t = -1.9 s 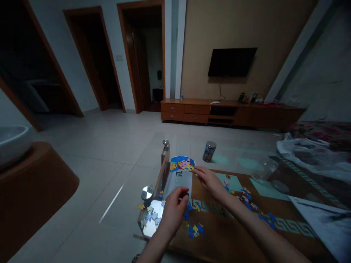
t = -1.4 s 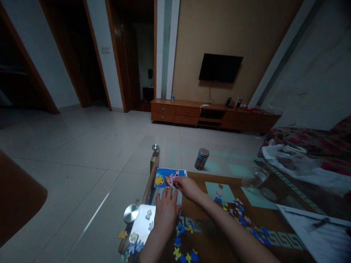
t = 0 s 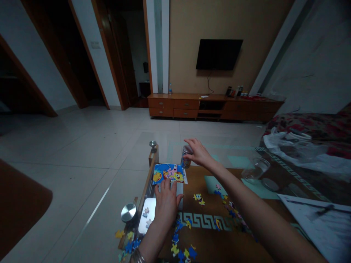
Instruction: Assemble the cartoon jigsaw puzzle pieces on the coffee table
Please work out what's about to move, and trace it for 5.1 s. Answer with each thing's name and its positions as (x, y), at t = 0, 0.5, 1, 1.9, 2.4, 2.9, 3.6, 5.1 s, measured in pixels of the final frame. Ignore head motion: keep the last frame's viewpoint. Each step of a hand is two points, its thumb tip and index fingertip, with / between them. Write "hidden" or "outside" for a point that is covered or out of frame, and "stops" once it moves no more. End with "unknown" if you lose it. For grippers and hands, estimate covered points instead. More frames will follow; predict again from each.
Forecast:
left hand: (179, 193)/(176, 182) (180, 193)/(177, 184) (182, 192)/(178, 186) (173, 219)/(178, 211) (124, 215)/(127, 210) (117, 244)/(127, 230) (133, 221)/(133, 220) (134, 260)/(137, 254)
right hand: (185, 156)/(183, 141) (191, 168)/(185, 168) (204, 187)/(197, 186) (186, 218)/(178, 214) (178, 209)/(174, 208) (154, 231)/(148, 228) (158, 219)/(153, 220) outside/(143, 257)

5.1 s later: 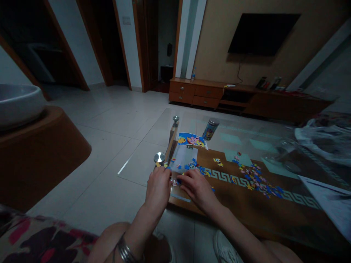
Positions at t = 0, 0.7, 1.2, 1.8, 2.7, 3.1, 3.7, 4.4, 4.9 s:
left hand: (170, 180)/(171, 178) (165, 180)/(169, 176) (158, 179)/(163, 174) (152, 177)/(155, 174) (156, 173)/(156, 173) (155, 170)/(156, 171) (161, 173)/(163, 172) (177, 183)/(179, 181) (177, 183)/(179, 180)
right hand: (183, 184)/(177, 180) (174, 186)/(174, 181) (181, 184)/(177, 179) (173, 182)/(167, 177) (216, 169)/(213, 169) (217, 174)/(212, 174) (218, 184)/(215, 187) (220, 189)/(215, 186) (213, 177)/(208, 174)

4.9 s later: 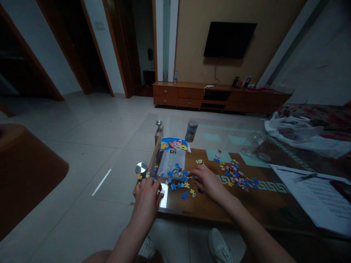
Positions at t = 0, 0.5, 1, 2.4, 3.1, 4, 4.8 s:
pale pink and yellow puzzle piece: (161, 191) hidden hidden hidden hidden (147, 176) (147, 176)
left hand: (159, 193)/(161, 189) (160, 182)/(160, 169) (173, 177)/(166, 164) (142, 173)/(145, 166) (149, 170)/(150, 167) (143, 179)/(147, 174) (143, 179)/(147, 174)
right hand: (194, 180)/(189, 178) (176, 177)/(172, 168) (180, 169)/(176, 161) (156, 187)/(149, 183) (161, 184)/(153, 181) (183, 162)/(178, 162) (162, 162)/(162, 160)

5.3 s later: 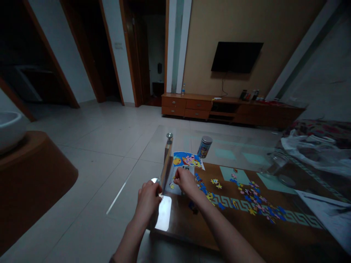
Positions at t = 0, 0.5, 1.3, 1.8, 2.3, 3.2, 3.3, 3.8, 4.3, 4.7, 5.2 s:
pink and blue puzzle piece: (174, 179) (170, 190) (165, 195) stops
right hand: (177, 180)/(176, 178) (173, 190)/(169, 190) (169, 197)/(166, 195) (170, 198)/(166, 197) (169, 198)/(164, 198) (165, 199)/(165, 197) (167, 199)/(165, 197) (169, 199)/(165, 198) (168, 197)/(163, 198) (169, 196)/(164, 194) (172, 197)/(166, 196)

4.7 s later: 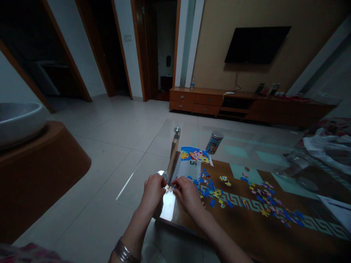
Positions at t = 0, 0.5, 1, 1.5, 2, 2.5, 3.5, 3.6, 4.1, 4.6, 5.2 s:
pink and blue puzzle piece: (171, 188) (172, 189) (171, 189) (182, 199) (185, 199) stops
pink patterned puzzle piece: hidden hidden hidden hidden hidden hidden hidden hidden hidden (240, 204) (192, 194)
right hand: (176, 189)/(171, 187) (178, 191)/(173, 188) (176, 190)/(173, 190) (185, 199)/(184, 200) (239, 189)/(233, 189) (244, 204)/(236, 202) (265, 199)/(252, 193) (261, 204)/(251, 199) (253, 208)/(244, 205) (247, 208)/(242, 207) (197, 194)/(193, 197)

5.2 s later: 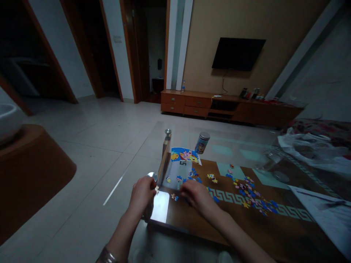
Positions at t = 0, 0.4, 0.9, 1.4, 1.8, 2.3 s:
pink patterned puzzle piece: (181, 193) (162, 190) (160, 191) stops
right hand: (185, 192)/(181, 195) (173, 187)/(162, 183) (165, 192)/(161, 192) (166, 190)/(158, 179) (166, 190)/(160, 187) (161, 194)/(159, 189)

